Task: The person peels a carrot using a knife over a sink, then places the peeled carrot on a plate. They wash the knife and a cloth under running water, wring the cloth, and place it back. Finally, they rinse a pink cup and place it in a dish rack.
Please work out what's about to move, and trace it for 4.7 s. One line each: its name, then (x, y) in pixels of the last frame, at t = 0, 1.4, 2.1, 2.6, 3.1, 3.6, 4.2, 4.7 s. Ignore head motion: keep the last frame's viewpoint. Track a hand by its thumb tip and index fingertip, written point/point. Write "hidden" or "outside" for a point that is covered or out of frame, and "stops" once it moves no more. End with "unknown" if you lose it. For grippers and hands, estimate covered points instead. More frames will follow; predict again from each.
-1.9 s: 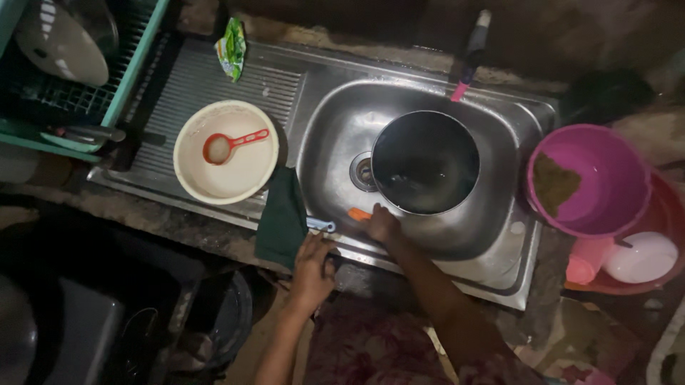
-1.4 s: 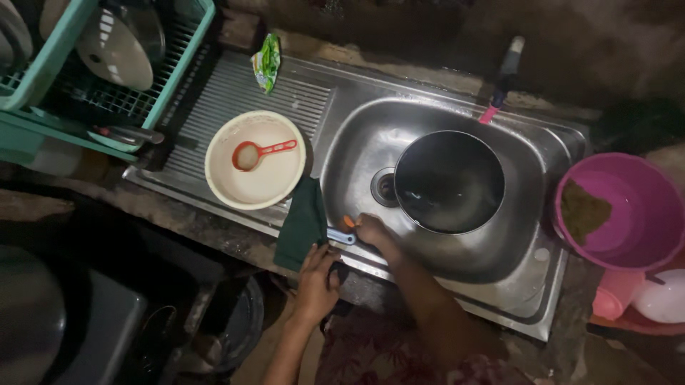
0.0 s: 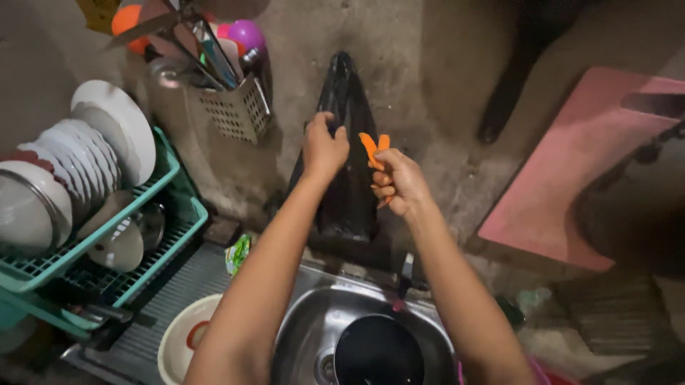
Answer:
orange carrot peels: (376, 153) (383, 103) hidden hidden hidden hidden hidden hidden
black plastic bag: (342, 171) (340, 162) (342, 188) (344, 177) (342, 173) (337, 202) stops
left hand: (343, 127)/(330, 115) (368, 196)/(373, 190) (345, 133)/(345, 130) (321, 85)/(327, 57) (332, 92)/(328, 66) (267, 243)/(271, 235) outside outside
right hand: (379, 154)/(381, 159) (388, 99)/(390, 103) (378, 143)/(378, 136) (361, 87)/(360, 57) (341, 84)/(341, 51) (369, 249)/(367, 237) (377, 384)/(372, 373) outside

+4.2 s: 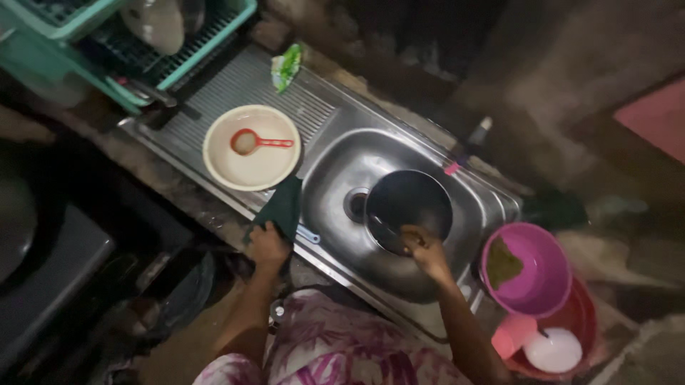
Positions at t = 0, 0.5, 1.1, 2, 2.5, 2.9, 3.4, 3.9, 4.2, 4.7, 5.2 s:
blue-handled knife: (303, 231) (303, 231) (293, 230) (385, 254) (357, 199) (349, 219) (355, 218) (361, 218) (356, 217) (358, 213) (370, 212)
left hand: (283, 239)/(269, 225) (292, 239)/(289, 214) (288, 238)/(261, 210) (294, 237)/(265, 212) (357, 207)/(357, 205) (347, 221)/(350, 220) (350, 213)/(354, 217) (358, 213)/(361, 214) (347, 208)/(350, 213) (352, 212)/(351, 209) (361, 210)/(361, 206)
right hand: (408, 241)/(405, 230) (330, 237)/(328, 231) (322, 245)/(325, 232) (424, 280)/(414, 264) (376, 248)/(371, 240) (399, 221)/(398, 215) (416, 216)/(412, 210) (385, 208)/(376, 200) (427, 215)/(424, 210) (402, 204)/(397, 204) (369, 197)/(375, 191)

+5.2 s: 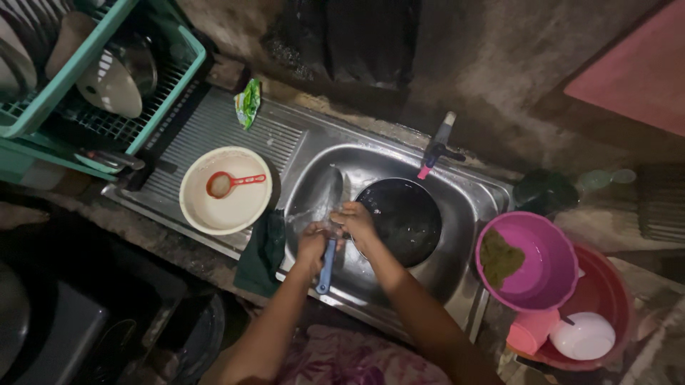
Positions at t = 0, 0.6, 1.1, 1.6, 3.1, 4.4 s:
blue-handled knife: (331, 233) (327, 231) (312, 241) (309, 240) (313, 213) outside
left hand: (330, 230)/(330, 226) (327, 228)/(325, 223) (317, 236)/(324, 235) (309, 235)/(315, 231) (283, 229)/(265, 203) (44, 204)/outside
right hand: (335, 216)/(342, 208) (355, 201)/(348, 207) (340, 222)/(330, 227) (385, 216)/(383, 216) (350, 228)/(347, 215) (3, 112)/(13, 100)

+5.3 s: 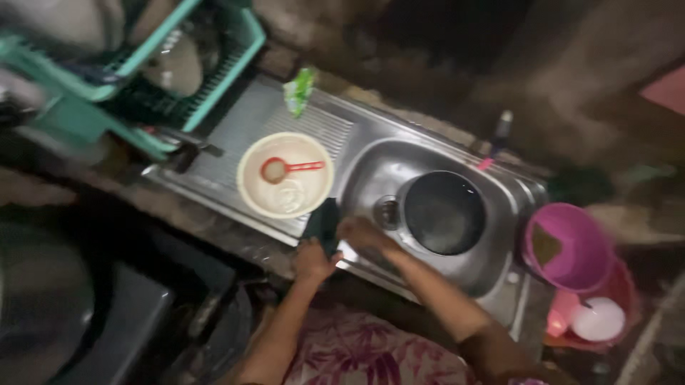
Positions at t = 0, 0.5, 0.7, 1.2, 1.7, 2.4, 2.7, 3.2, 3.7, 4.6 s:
dark green cloth: (322, 228) (363, 220) (378, 219) (369, 229) (362, 236) (362, 227) (362, 224) (364, 228) (381, 203) (364, 206)
left hand: (338, 255)/(314, 239) (370, 215)/(368, 219) (373, 207)/(380, 208) (374, 217)/(366, 216) (375, 219)/(368, 219) (370, 207)/(374, 204) (362, 207)/(363, 208) (368, 211)/(368, 211) (387, 189)/(386, 187) (379, 196)/(373, 196)
right hand: (338, 238)/(340, 235) (433, 217)/(427, 214) (452, 210)/(445, 207) (424, 201)/(418, 192) (404, 209)/(390, 212) (402, 201)/(388, 204) (452, 203)/(450, 198) (445, 177)/(446, 175) (506, 160)/(516, 150) (416, 196)/(402, 194)

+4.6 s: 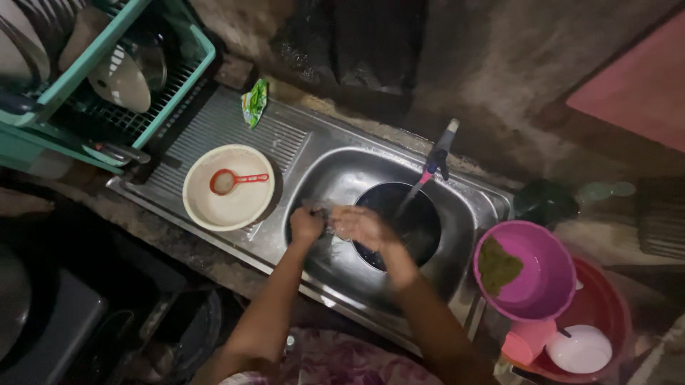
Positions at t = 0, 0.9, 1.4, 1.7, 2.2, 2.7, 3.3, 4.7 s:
dark green cloth: (322, 221) (320, 228) (311, 229) (291, 217) (294, 213) (312, 193) hidden (325, 214)
left hand: (318, 213)/(314, 213) (312, 222)/(311, 218) (298, 204)/(302, 210) (262, 209)/(290, 209) (281, 198)/(296, 197) (311, 189)/(319, 197) (304, 188)/(313, 191) (312, 216)/(336, 178)
right hand: (350, 214)/(339, 212) (392, 226)/(392, 219) (310, 227)/(312, 212) (298, 206)/(299, 188) (277, 229)/(280, 199) (295, 183)/(300, 187) (309, 173)/(312, 183) (374, 189)/(370, 172)

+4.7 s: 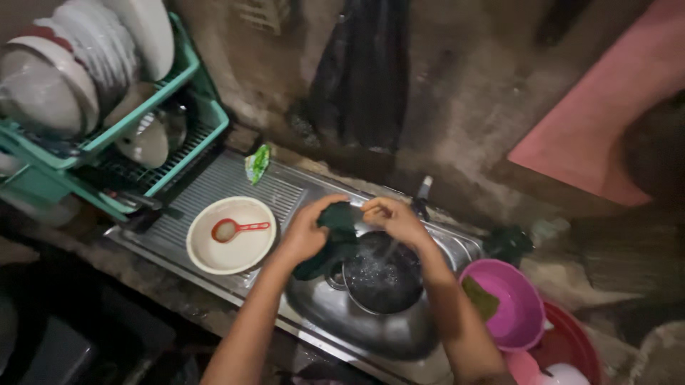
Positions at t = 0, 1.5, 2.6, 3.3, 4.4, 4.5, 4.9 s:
dark green cloth: (331, 237) (402, 222) (447, 165) (443, 79) (434, 92) stops
left hand: (323, 233)/(345, 200) (405, 217)/(398, 195) (415, 129)/(433, 123) (419, 43)/(421, 34) (346, 240)/(349, 240) (339, 254)/(344, 254) (324, 242)/(332, 247)
right hand: (371, 220)/(367, 206) (425, 195)/(430, 184) (503, 123)/(499, 110) (483, 50)/(483, 34) (391, 273)/(391, 269) (391, 282)/(391, 280) (323, 251)/(328, 251)

